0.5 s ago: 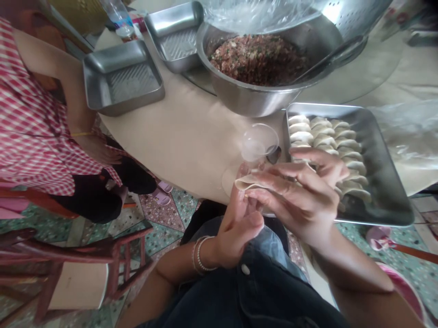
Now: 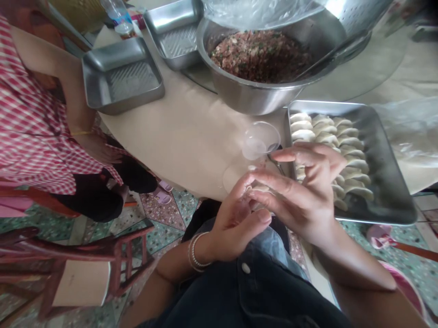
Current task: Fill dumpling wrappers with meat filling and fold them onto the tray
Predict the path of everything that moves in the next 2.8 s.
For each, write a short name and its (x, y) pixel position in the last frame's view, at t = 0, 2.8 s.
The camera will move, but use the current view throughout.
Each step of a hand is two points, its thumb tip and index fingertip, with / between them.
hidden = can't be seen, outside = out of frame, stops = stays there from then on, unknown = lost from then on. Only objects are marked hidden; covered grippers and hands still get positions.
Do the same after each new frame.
folded dumpling: (259, 190) (253, 181)
left hand: (270, 217)/(259, 166) (243, 182)/(248, 180)

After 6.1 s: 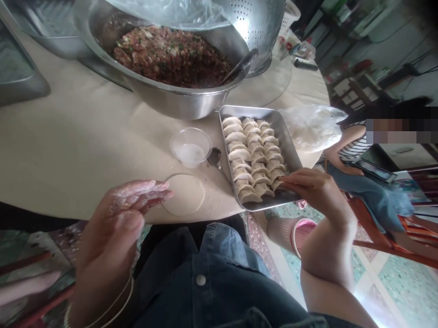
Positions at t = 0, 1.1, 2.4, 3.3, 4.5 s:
round dumpling wrapper / dumpling: (183, 194) (187, 198) (189, 208) (180, 198) (160, 192)
long metal spoon: (237, 67) (237, 67) (237, 67) (237, 67) (209, 48)
right hand: (283, 185)/(281, 182) (186, 199)/(192, 175) (192, 224)/(185, 224) (249, 75)/(256, 53) outside/(226, 37)

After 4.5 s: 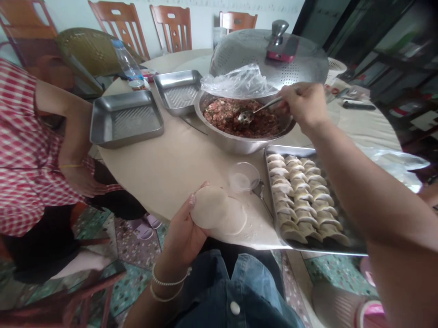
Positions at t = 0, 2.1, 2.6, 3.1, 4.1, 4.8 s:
round dumpling wrapper / dumpling: (209, 207) (233, 209) (225, 210) (231, 213) (216, 212) (223, 206)
long metal spoon: (264, 108) hidden hidden (279, 123) (278, 132) (278, 132)
left hand: (195, 194)/(205, 184) (213, 191)/(234, 182) (209, 192)/(233, 186) (213, 198)/(239, 193) (199, 200)/(218, 195) (204, 195)/(226, 188)

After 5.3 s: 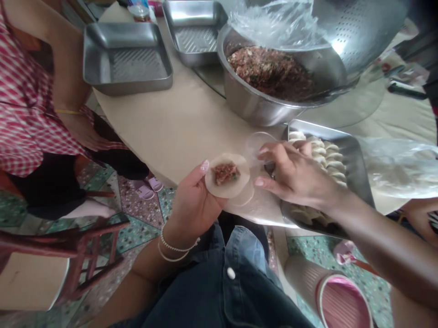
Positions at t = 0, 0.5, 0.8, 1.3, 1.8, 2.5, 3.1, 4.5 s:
round dumpling wrapper / dumpling: (227, 175) (242, 183) (235, 184) (237, 184) (230, 183) (237, 177) (247, 183) (259, 195)
left hand: (210, 162)/(233, 155) (222, 164)/(254, 162) (214, 165)/(248, 162) (215, 165)/(254, 160) (206, 162)/(242, 162) (204, 156)/(250, 149) (213, 158)/(262, 156) (239, 175)/(279, 178)
right hand: (254, 181)/(260, 155) (252, 214)/(251, 169) (264, 178)/(258, 149) (256, 215)/(246, 167) (253, 165)/(253, 148) (241, 276)/(234, 220) (260, 261)/(255, 235) (271, 203)/(272, 199)

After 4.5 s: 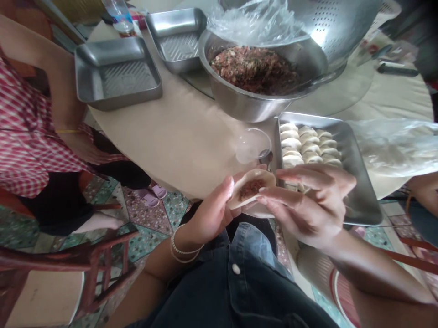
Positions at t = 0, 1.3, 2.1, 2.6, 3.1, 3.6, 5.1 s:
round dumpling wrapper / dumpling: (251, 189) (251, 187) (256, 182) (264, 188) (254, 197) (249, 191) (244, 184)
left hand: (230, 171)/(268, 171) (227, 189)/(263, 165) (263, 211)/(244, 158) (262, 215)/(265, 176) (259, 207)/(265, 181) (247, 193)/(253, 184) (246, 184)/(245, 175)
right hand: (265, 196)/(264, 191) (263, 190)/(262, 185) (257, 187)/(259, 174) (256, 191)/(262, 167) (257, 207)/(249, 196) (247, 236)/(283, 162) (247, 211)/(254, 175)

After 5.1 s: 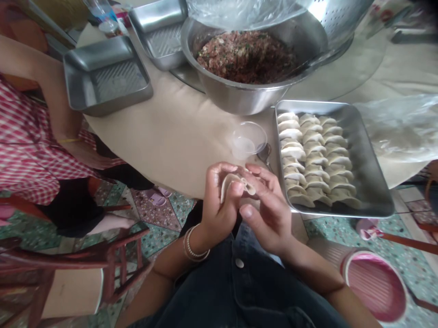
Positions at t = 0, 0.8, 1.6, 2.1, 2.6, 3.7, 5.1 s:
folded dumpling: (344, 198) (344, 198) (344, 198) (344, 198) (344, 198) (429, 214) (371, 198)
round dumpling wrapper / dumpling: (236, 184) (237, 198) (387, 191) (378, 133) (386, 107) outside (363, 105)
metal tray of dumplings: (330, 159) (330, 159) (330, 159) (330, 159) (330, 159) (401, 156) (346, 158)
left hand: (237, 183)/(237, 174) (235, 177)/(255, 177) (208, 166)/(220, 159) (216, 166)/(223, 161) (221, 173)/(230, 167) (288, 181)/(281, 149) (302, 179)/(281, 148)
right hand: (241, 211)/(245, 174) (252, 204)/(260, 192) (407, 194)/(400, 191) (390, 129)/(387, 130) (390, 104)/(390, 109) outside (368, 100)/(373, 102)

